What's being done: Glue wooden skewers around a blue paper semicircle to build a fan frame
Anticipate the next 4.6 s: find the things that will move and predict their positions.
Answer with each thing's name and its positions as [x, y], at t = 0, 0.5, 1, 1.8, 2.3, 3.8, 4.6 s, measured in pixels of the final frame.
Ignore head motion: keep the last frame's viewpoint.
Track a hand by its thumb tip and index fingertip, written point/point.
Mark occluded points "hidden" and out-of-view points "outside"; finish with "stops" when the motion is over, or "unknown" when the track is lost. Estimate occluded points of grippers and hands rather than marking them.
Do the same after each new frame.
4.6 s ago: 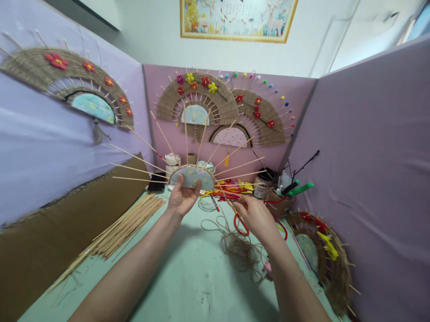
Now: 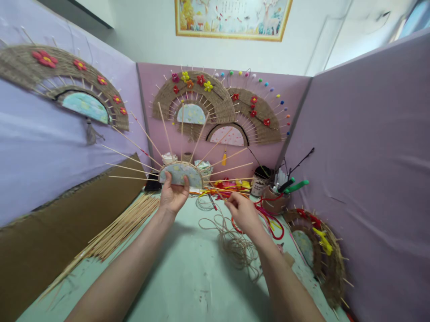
blue paper semicircle fan frame with skewers: [181, 174] [188, 176] [194, 178] [182, 178] [178, 177] [174, 175] [161, 174]
loose jute twine: [236, 246] [234, 249] [228, 246] [217, 242] [216, 243] [236, 245] [234, 246]
left hand: [168, 171]/[173, 169] [172, 172]/[178, 170] [184, 175]/[189, 171] [195, 179]/[204, 175] [197, 182]/[196, 170] [193, 184]/[195, 177] [182, 174]/[181, 166]
right hand: [226, 201]/[229, 206] [211, 213]/[211, 214] [216, 195]/[216, 193] [208, 201]/[206, 208] [206, 202]/[204, 210] [250, 190]/[250, 191] [215, 217]/[218, 223]

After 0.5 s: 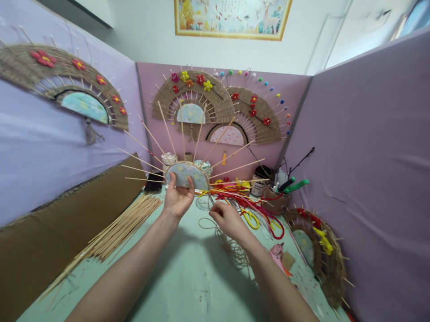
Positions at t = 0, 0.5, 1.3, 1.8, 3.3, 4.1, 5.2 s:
blue paper semicircle fan frame with skewers: [187, 176] [194, 178] [182, 178] [177, 177] [173, 175] [161, 173] [201, 185]
loose jute twine: [234, 249] [228, 246] [217, 242] [216, 243] [236, 245] [234, 246] [237, 249]
left hand: [172, 172]/[178, 170] [184, 175]/[189, 170] [195, 179]/[204, 174] [197, 182]/[196, 169] [193, 184]/[195, 176] [182, 174]/[181, 165] [213, 190]/[218, 194]
right hand: [211, 212]/[211, 213] [216, 194]/[215, 192] [207, 201]/[206, 207] [206, 201]/[204, 210] [250, 190]/[250, 190] [215, 217]/[218, 223] [244, 186]/[243, 190]

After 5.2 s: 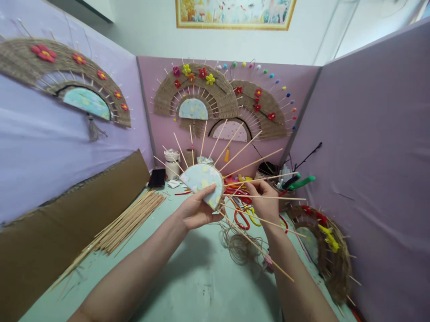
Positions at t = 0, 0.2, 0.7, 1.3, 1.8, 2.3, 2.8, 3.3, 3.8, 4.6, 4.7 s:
blue paper semicircle fan frame with skewers: [204, 182] [206, 183] [198, 177] [190, 173] [184, 172] [217, 190] [219, 191] [217, 190] [192, 171] [216, 188] [230, 204]
loose jute twine: [240, 245] [241, 246] [240, 243] [240, 241] [241, 240] [244, 247] [246, 247] [248, 247] [248, 244] [254, 247] [255, 247]
left hand: [215, 187]/[220, 191] [218, 189]/[224, 194] [209, 182]/[213, 185] [204, 178]/[207, 177] [199, 174]/[200, 174] [227, 196]/[231, 199] [230, 201]/[236, 203] [230, 201]/[233, 201] [205, 180]/[206, 177] [218, 198]/[225, 199] [230, 211]/[239, 219]
right hand: [247, 182]/[246, 186] [247, 182]/[247, 186] [249, 182]/[249, 185] [250, 187]/[251, 190] [261, 195]/[262, 198] [249, 180]/[250, 184] [257, 178]/[256, 181] [260, 178]/[259, 180] [265, 184]/[265, 182] [261, 182]/[261, 185] [258, 181]/[258, 184]

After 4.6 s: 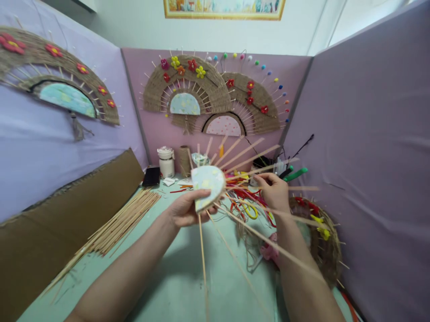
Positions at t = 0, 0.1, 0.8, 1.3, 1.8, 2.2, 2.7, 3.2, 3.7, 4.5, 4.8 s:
blue paper semicircle fan frame with skewers: [209, 184] [223, 199] [214, 190] [214, 192] [190, 173] [194, 177] [204, 195] [183, 227] [186, 236] [180, 227] [179, 237]
loose jute twine: [249, 240] [250, 240] [248, 237] [248, 235] [243, 229] [241, 229] [246, 235] [229, 229] [227, 223] [237, 237] [235, 227]
left hand: [211, 193]/[218, 195] [222, 207]/[232, 214] [217, 198]/[225, 197] [215, 202]/[228, 198] [195, 179]/[201, 174] [196, 186]/[209, 181] [196, 207]/[219, 198] [176, 223]/[197, 217] [180, 242]/[206, 217] [176, 231]/[195, 213] [173, 243]/[200, 217]
right hand: [255, 176]/[255, 179] [252, 175]/[252, 178] [259, 172]/[258, 175] [257, 172]/[256, 175] [266, 179]/[266, 174] [267, 173]/[270, 174] [236, 179]/[237, 181] [228, 184]/[230, 185] [224, 186]/[226, 187] [247, 180]/[250, 177] [229, 184]/[233, 182]

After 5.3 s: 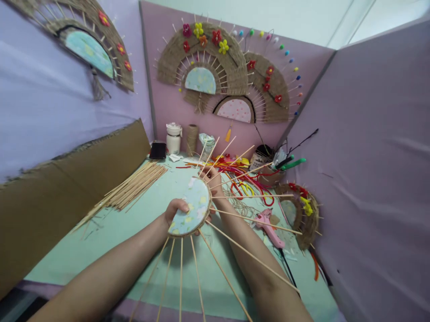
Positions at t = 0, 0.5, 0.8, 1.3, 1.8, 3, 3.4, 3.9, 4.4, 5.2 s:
loose jute twine: [241, 211] [225, 198] [224, 201] [226, 202] [226, 200] [234, 206] [235, 206] [234, 203] [227, 204] [222, 202]
left hand: [187, 210]/[215, 196] [185, 204]/[208, 185] [183, 205]/[207, 191] [186, 205]/[209, 197] [187, 184]/[211, 194] [188, 186]/[208, 183] [190, 188]/[211, 187] [193, 191]/[214, 192] [194, 193]/[215, 199] [192, 188]/[215, 194]
right hand: [199, 171]/[200, 171] [210, 173]/[207, 170] [202, 182]/[200, 182] [206, 183]/[209, 186] [208, 173]/[210, 178] [242, 163]/[243, 162] [262, 160]/[262, 156] [255, 158]/[255, 150] [197, 179]/[197, 165] [209, 167]/[211, 158]

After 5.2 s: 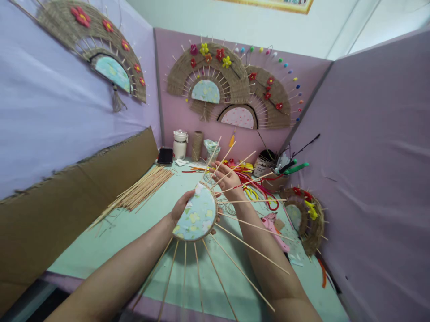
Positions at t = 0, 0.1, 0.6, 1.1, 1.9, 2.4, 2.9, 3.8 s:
blue paper semicircle fan frame with skewers: [198, 213] [199, 215] [200, 217] [202, 222] [204, 230] [204, 232] [208, 232] [211, 233]
loose jute twine: [226, 204] [226, 204] [226, 204] [232, 200] [234, 199] [225, 200] [236, 207] [238, 204]
left hand: [198, 190]/[220, 196] [200, 194]/[220, 199] [200, 196]/[219, 196] [204, 201]/[223, 209] [207, 206]/[223, 214] [209, 209]/[229, 220] [213, 205]/[226, 201] [219, 212]/[225, 199]
right hand: [214, 171]/[216, 163] [215, 171]/[217, 162] [217, 170]/[219, 162] [245, 160]/[248, 158] [261, 158]/[266, 155] [218, 172]/[221, 167] [194, 185]/[198, 181] [254, 166]/[257, 161]

